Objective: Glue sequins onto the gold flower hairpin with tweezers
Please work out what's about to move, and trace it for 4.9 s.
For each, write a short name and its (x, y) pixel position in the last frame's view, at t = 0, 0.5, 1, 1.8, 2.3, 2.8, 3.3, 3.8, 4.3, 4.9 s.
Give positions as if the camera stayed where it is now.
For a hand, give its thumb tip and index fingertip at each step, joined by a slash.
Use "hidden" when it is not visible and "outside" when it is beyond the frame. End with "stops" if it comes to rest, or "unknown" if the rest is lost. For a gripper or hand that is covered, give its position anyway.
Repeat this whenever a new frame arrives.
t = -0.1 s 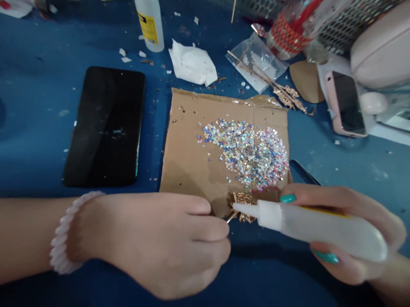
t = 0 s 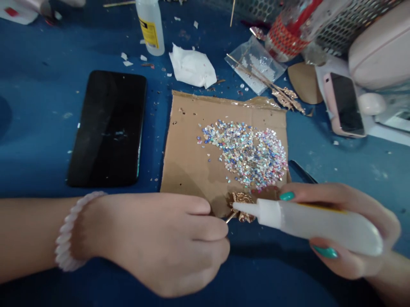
glue bottle with yellow label: (312, 223) (309, 212) (309, 197) (370, 218) (368, 236) hidden outside (406, 188) outside outside
left hand: (213, 269)/(210, 259) (213, 266)/(200, 257) (209, 264)/(213, 254) (210, 261)/(216, 254) (210, 258)/(215, 254) (210, 256)/(215, 254) (212, 260)/(215, 253) (213, 261)/(215, 252) (212, 259)/(216, 251) (213, 269)/(202, 255)
right hand: (301, 233)/(289, 200) (311, 222)/(301, 194) (299, 207)/(310, 178) (364, 233)/(359, 210) (367, 241)/(353, 232) unknown

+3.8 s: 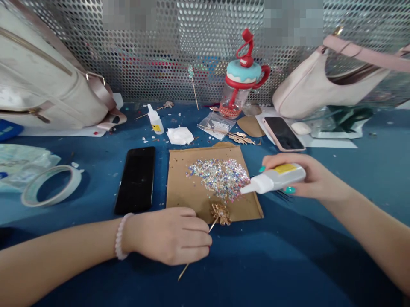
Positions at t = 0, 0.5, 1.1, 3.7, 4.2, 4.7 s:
gold flower hairpin: (216, 220) (216, 221) (216, 221) hidden hidden (119, 94)
glue bottle with yellow label: (275, 178) (295, 132) (322, 128) (282, 146) (276, 149) (274, 151)
left hand: (201, 251)/(206, 251) (201, 250)/(207, 250) (202, 256)/(195, 250) unknown
right hand: (279, 190)/(266, 170) (298, 134)/(288, 130) (313, 142)/(304, 126) (275, 151)/(281, 123) (269, 153)/(266, 140) (267, 153)/(262, 144)

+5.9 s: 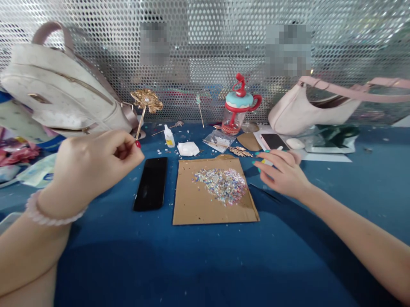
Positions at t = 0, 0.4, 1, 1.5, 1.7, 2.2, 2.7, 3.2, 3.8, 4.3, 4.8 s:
gold flower hairpin: (144, 112) (145, 111) (169, 138) (178, 163) (175, 153) (177, 163) (176, 158) (171, 154) (165, 150) (205, 225) (211, 231)
left hand: (127, 148)/(125, 150) (129, 146)/(125, 152) (152, 162)/(146, 169) (160, 178)/(152, 184) (158, 175)/(151, 182) (159, 177)/(153, 183) (165, 171)/(160, 176) (163, 166)/(157, 171) (159, 163)/(151, 169) (169, 257)/(173, 267) (185, 262)/(183, 276)
right hand: (262, 170)/(256, 166) (253, 179)/(247, 175) (254, 177)/(246, 175) (252, 177)/(246, 176) (253, 178)/(246, 177) (252, 178)/(246, 177) (252, 178)/(246, 177) (251, 178)/(246, 177) (252, 178)/(246, 177) (256, 175)/(248, 174) (262, 179)/(253, 175)

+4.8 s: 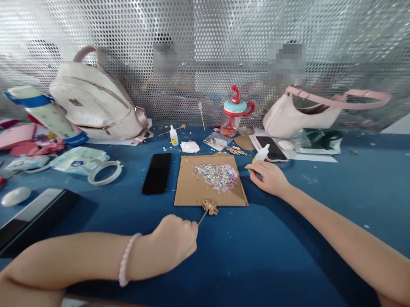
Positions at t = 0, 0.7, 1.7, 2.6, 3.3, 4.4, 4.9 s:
gold flower hairpin: (206, 212) (213, 221) (214, 217) stops
black tweezers: hidden (251, 179) (258, 186) (257, 184) (246, 186) (245, 179) (241, 186)
left hand: (184, 236)/(181, 246) (205, 244)/(216, 240) (207, 234)/(216, 233) (211, 237)/(216, 234) (211, 233)/(215, 232) (207, 212)/(216, 195) (206, 211)/(215, 195)
right hand: (252, 172)/(245, 169) (258, 184)/(246, 180) (250, 190)/(248, 181) (250, 191)/(248, 181) (238, 186)/(235, 182) (232, 183)/(232, 181) (231, 188)/(230, 190)

